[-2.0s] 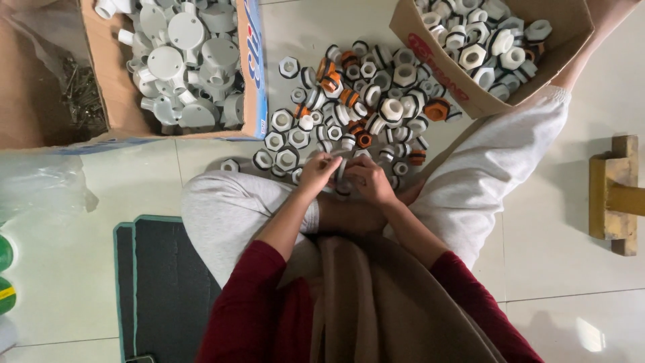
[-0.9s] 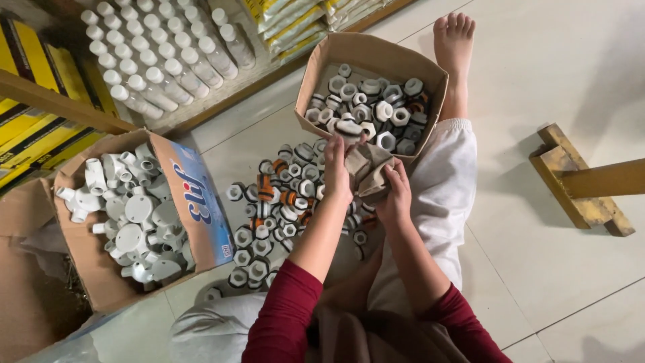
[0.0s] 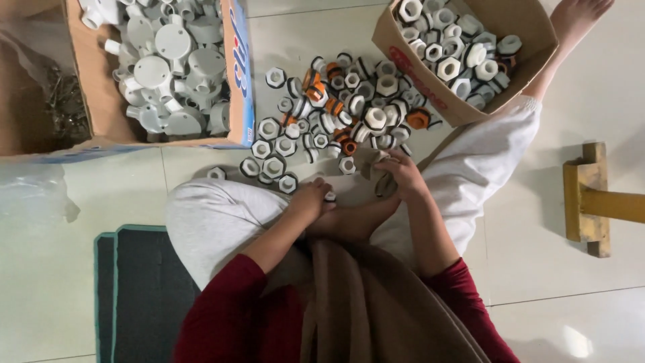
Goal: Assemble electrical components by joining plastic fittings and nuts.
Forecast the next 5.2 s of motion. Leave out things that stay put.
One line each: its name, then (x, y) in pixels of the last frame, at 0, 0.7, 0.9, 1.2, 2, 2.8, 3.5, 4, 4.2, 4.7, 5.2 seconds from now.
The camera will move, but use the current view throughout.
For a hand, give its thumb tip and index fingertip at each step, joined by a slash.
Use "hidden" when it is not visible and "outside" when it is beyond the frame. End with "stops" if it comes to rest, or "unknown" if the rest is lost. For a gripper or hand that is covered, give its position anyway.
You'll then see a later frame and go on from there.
brown wiping cloth: (381, 173) (354, 186) (346, 183) (350, 185) (356, 188) (352, 179) (349, 176) (343, 194) (354, 177) (349, 177) (344, 170)
small white fitting with black washer: (330, 197) (331, 174) (332, 176) (333, 180) (338, 182) (323, 170) (329, 174) (325, 167) (322, 168) (321, 166) (328, 167)
left hand: (334, 206)/(330, 191) (334, 183)/(331, 166) (332, 185)/(338, 168) (336, 188)/(337, 173) (338, 188)/(343, 173) (332, 174)/(324, 160) (338, 182)/(332, 165) (328, 174)/(328, 160) (327, 176)/(323, 156) (323, 176)/(315, 151) (326, 179)/(320, 162)
right hand: (372, 162)/(373, 152) (359, 172)/(355, 163) (346, 176)/(345, 166) (348, 178)/(348, 167) (354, 174)/(353, 171) (355, 172)/(354, 170) (344, 175)/(340, 167) (342, 181)/(336, 175) (357, 170)/(355, 165) (348, 174)/(341, 165) (348, 173)/(342, 163)

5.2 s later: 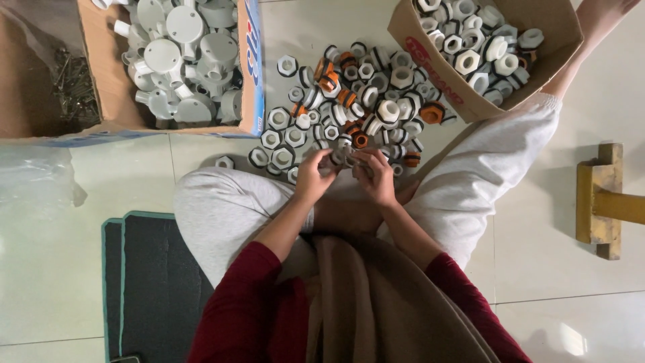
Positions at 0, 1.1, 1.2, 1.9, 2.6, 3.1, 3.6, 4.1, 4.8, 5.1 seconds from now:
brown wiping cloth: (355, 161) (358, 168) (359, 170) (356, 173) (359, 168) (359, 170) (352, 175) (352, 179) (358, 175) (360, 173)
left hand: (335, 170)/(330, 152) (343, 173)/(343, 155) (343, 171)/(340, 154) (345, 169)/(344, 155) (348, 173)/(348, 155) (347, 172)/(342, 159) (338, 165)/(330, 140) (341, 169)/(345, 152) (345, 170)/(342, 164) (349, 176)/(345, 162)
right hand: (358, 165)/(354, 154) (357, 164)/(351, 158) (358, 164)/(357, 156) (353, 174)/(356, 168) (356, 172)/(359, 161) (355, 175)/(362, 164) (357, 162)/(353, 160) (354, 169)/(355, 167) stops

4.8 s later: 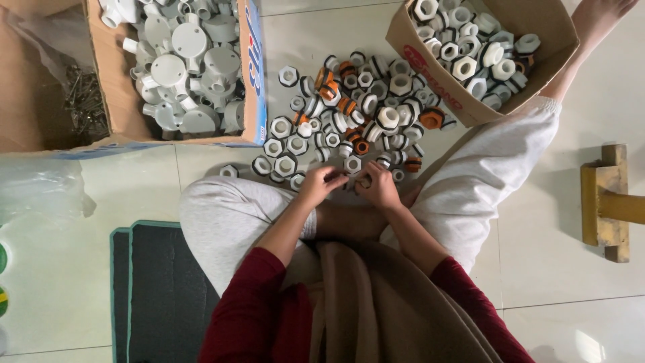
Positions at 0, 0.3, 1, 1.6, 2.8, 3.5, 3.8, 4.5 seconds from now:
brown wiping cloth: (360, 183) (362, 180) (390, 159) (478, 122) (351, 186) (375, 161) (364, 166) (358, 168)
small white fitting with black washer: (342, 178) (341, 176) (371, 153) (484, 61) hidden hidden hidden hidden
small white fitting with black washer: (322, 154) (322, 154) (322, 154) (322, 154) (322, 154) (322, 156) (321, 158) (340, 165)
left hand: (347, 178)/(344, 172) (351, 183)/(347, 170) (374, 155)/(371, 145) (490, 53)/(456, 39) (345, 187)/(340, 168) (325, 169)/(324, 145) (319, 164)/(322, 153) (341, 168)/(345, 153)
right hand: (355, 183)/(360, 176) (360, 180)/(362, 175) (388, 156)/(397, 148) (502, 130)/(487, 119) (360, 186)/(347, 172) (375, 169)/(381, 156) (359, 167)/(360, 156) (366, 153)/(345, 148)

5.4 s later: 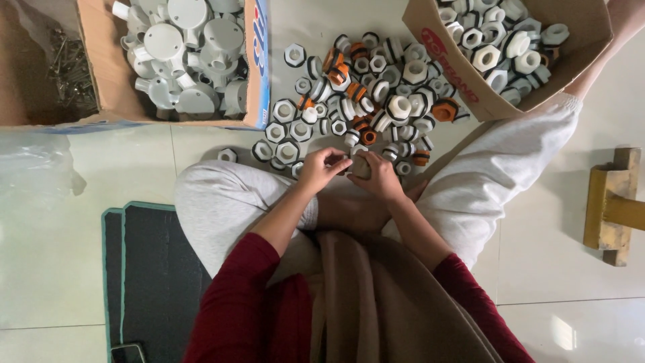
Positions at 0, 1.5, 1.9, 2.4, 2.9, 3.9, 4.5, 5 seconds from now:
brown wiping cloth: (359, 167) (368, 173) (360, 160) (362, 174) (359, 171) (367, 157) stops
small white fitting with black washer: (341, 161) (346, 152) (343, 155) (348, 158) (331, 144) (346, 160) (347, 164) (344, 152)
left hand: (350, 162)/(344, 154) (348, 160)/(346, 142) (347, 164)/(345, 147) (352, 174)/(347, 149) (332, 147)/(317, 125) (357, 171)/(350, 141) (350, 170)/(353, 152) (349, 163)/(344, 142)
right hand: (350, 177)/(357, 153) (374, 147)/(376, 168) (350, 167)/(354, 150) (366, 155)/(361, 161) (358, 164)/(357, 156) (360, 157)/(366, 141) (363, 161)/(366, 147) (358, 168)/(363, 147)

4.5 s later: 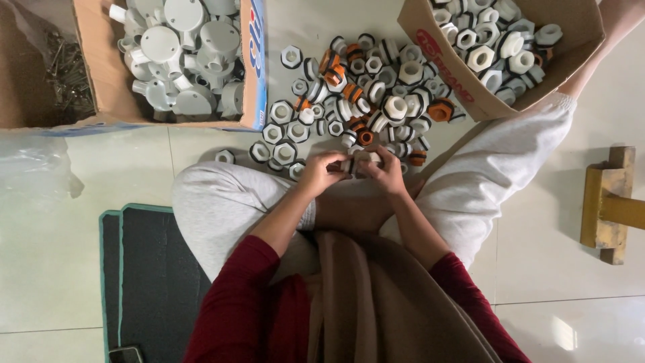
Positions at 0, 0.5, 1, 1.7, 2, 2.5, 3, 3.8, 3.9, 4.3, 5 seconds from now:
brown wiping cloth: (365, 162) (366, 161) (363, 165) (361, 171) (364, 169) (366, 167) (369, 156) (381, 166) (401, 161) (485, 135) (390, 139)
small white fitting with black washer: (345, 165) (342, 154) (344, 161) (334, 146) (344, 158) (340, 167) (334, 154) (368, 152) (384, 139) (480, 72) hidden
left hand: (348, 171)/(351, 154) (347, 165)/(342, 144) (350, 167)/(343, 157) (337, 156)/(326, 138) (342, 165)/(344, 148) (345, 164)/(342, 161) (340, 159)/(337, 142) (374, 155)/(370, 136) (385, 144)/(380, 129) (486, 61)/(474, 67) (388, 148)/(388, 120)
right hand: (361, 163)/(364, 149) (356, 170)/(361, 149) (364, 175)/(358, 160) (351, 161)/(366, 150) (358, 162)/(364, 158) (355, 176)/(360, 160) (364, 154)/(373, 143) (382, 153)/(381, 149) (397, 156)/(398, 148) (497, 132)/(488, 137) (393, 143)/(392, 126)

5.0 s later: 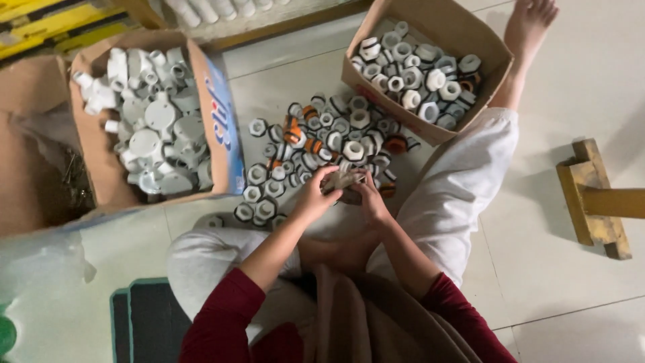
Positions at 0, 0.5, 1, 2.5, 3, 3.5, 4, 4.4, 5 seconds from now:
brown wiping cloth: (346, 183) (325, 207) (331, 207) (329, 213) (334, 214) (340, 210) (341, 216) (330, 208) (341, 224)
small white threaded fitting with black washer: (278, 173) (278, 173) (280, 179) (318, 211) (320, 216) (322, 217) (321, 213) stops
left hand: (344, 191)/(339, 167) (316, 222)/(312, 197) (286, 191)/(271, 173) (317, 217)/(309, 208) (321, 226)/(314, 211) (324, 228)/(315, 211) (322, 224)/(313, 207) (314, 220)/(308, 208) (318, 224)/(310, 206)
right hand: (350, 185)/(347, 171) (326, 210)/(331, 198) (338, 189)/(330, 192) (318, 223)/(318, 203) (327, 218)/(325, 201) (332, 211)/(331, 200) (327, 211)/(330, 202) (331, 204)/(331, 192) (341, 211)/(338, 212)

